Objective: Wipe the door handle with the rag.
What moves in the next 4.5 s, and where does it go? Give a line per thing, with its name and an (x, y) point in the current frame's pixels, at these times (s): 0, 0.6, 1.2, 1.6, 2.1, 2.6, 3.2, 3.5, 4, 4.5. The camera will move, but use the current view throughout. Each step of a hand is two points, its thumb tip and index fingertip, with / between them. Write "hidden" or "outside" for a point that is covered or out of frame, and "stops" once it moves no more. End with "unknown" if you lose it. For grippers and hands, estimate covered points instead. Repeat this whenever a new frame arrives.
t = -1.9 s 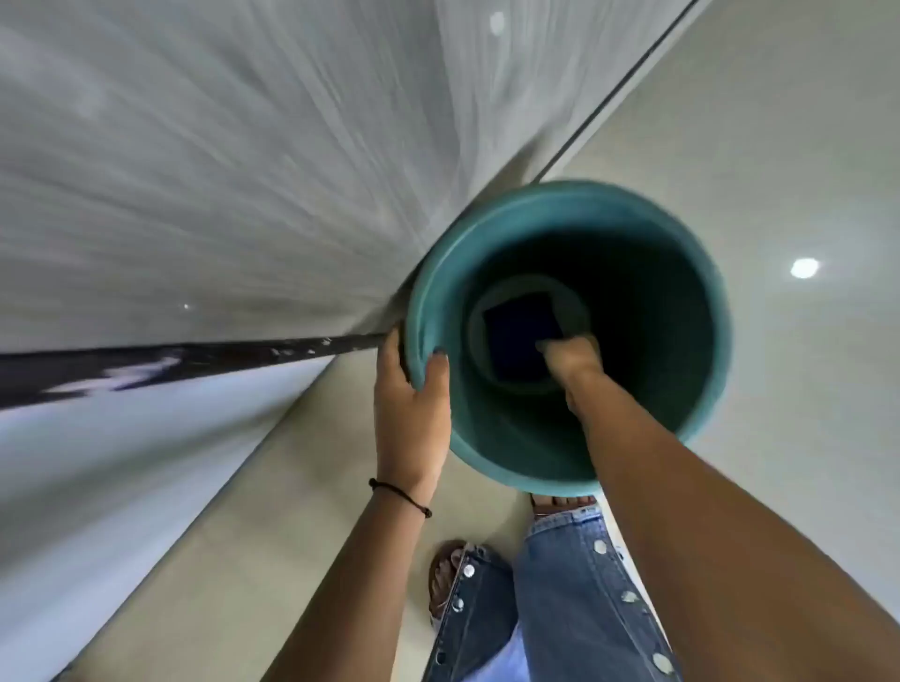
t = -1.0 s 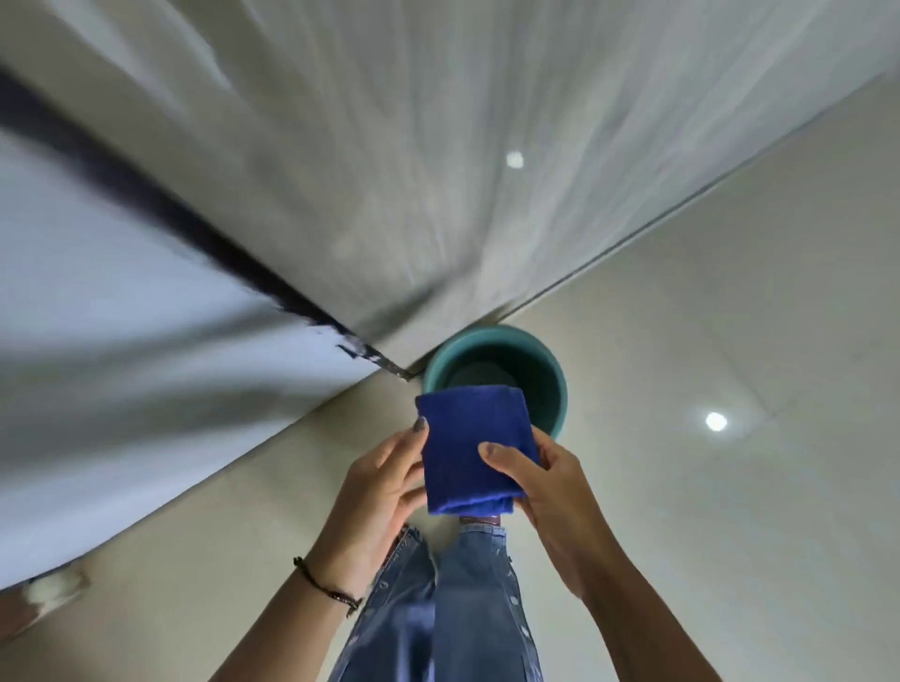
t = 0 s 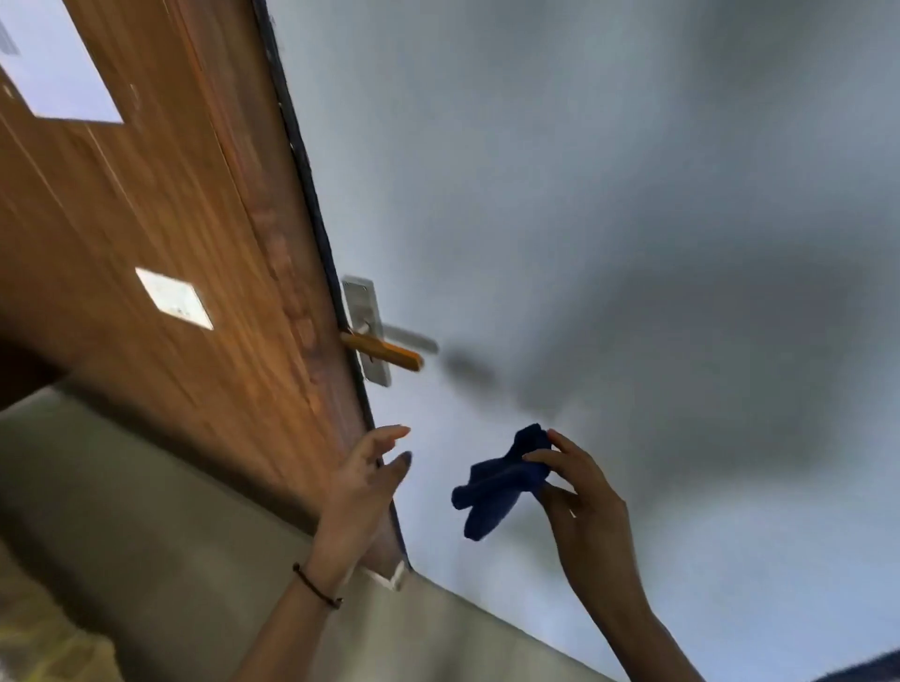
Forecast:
blue rag: (501, 480) (335, 347) (349, 336) (369, 349) (356, 347) (402, 378) (399, 379) (357, 359) (344, 355) (366, 364)
left hand: (411, 455)/(410, 431) (298, 302)/(255, 258) (314, 308)/(263, 260) (312, 308)/(261, 261) (311, 307)/(275, 265) (315, 308)/(274, 264) (307, 316)/(267, 264) (298, 316)/(271, 265) (294, 320)/(265, 269) (294, 321)/(265, 271)
right hand: (540, 488)/(520, 460) (340, 346)/(335, 324) (342, 344)/(355, 323) (367, 350)/(385, 334) (359, 347)/(374, 331) (408, 372)/(416, 348) (403, 369)/(430, 380) (362, 355)/(376, 357) (349, 349)/(361, 349) (373, 360)/(376, 357)

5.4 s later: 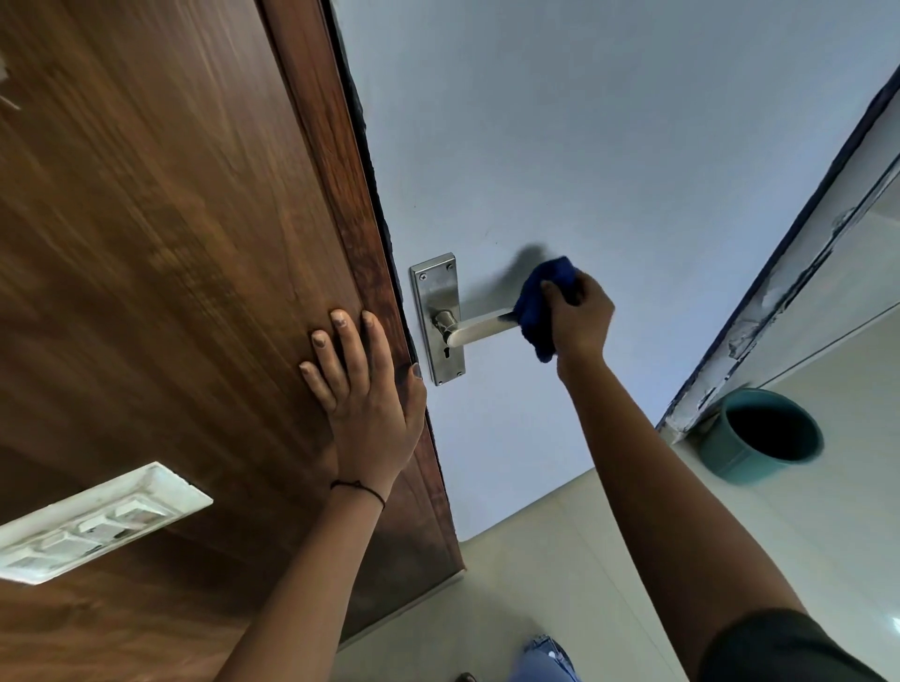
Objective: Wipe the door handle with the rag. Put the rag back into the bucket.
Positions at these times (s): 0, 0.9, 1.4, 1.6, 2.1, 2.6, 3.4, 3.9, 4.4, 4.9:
blue rag: (539, 305) (533, 304) (559, 318) (574, 338) (491, 340) (504, 345) (577, 341) outside outside outside
left hand: (409, 363)/(363, 313) (409, 368)/(362, 312) (408, 373)/(364, 313) (409, 373)/(363, 314) (407, 371)/(362, 314) (407, 378)/(365, 321) (428, 366)/(374, 308) (870, 380)/(866, 368) outside outside
right hand: (552, 291)/(552, 276) (554, 303)/(538, 290) (574, 320)/(565, 313) (587, 328)/(607, 321) (500, 332)/(511, 318) (512, 336)/(524, 317) (587, 320)/(598, 310) outside outside outside

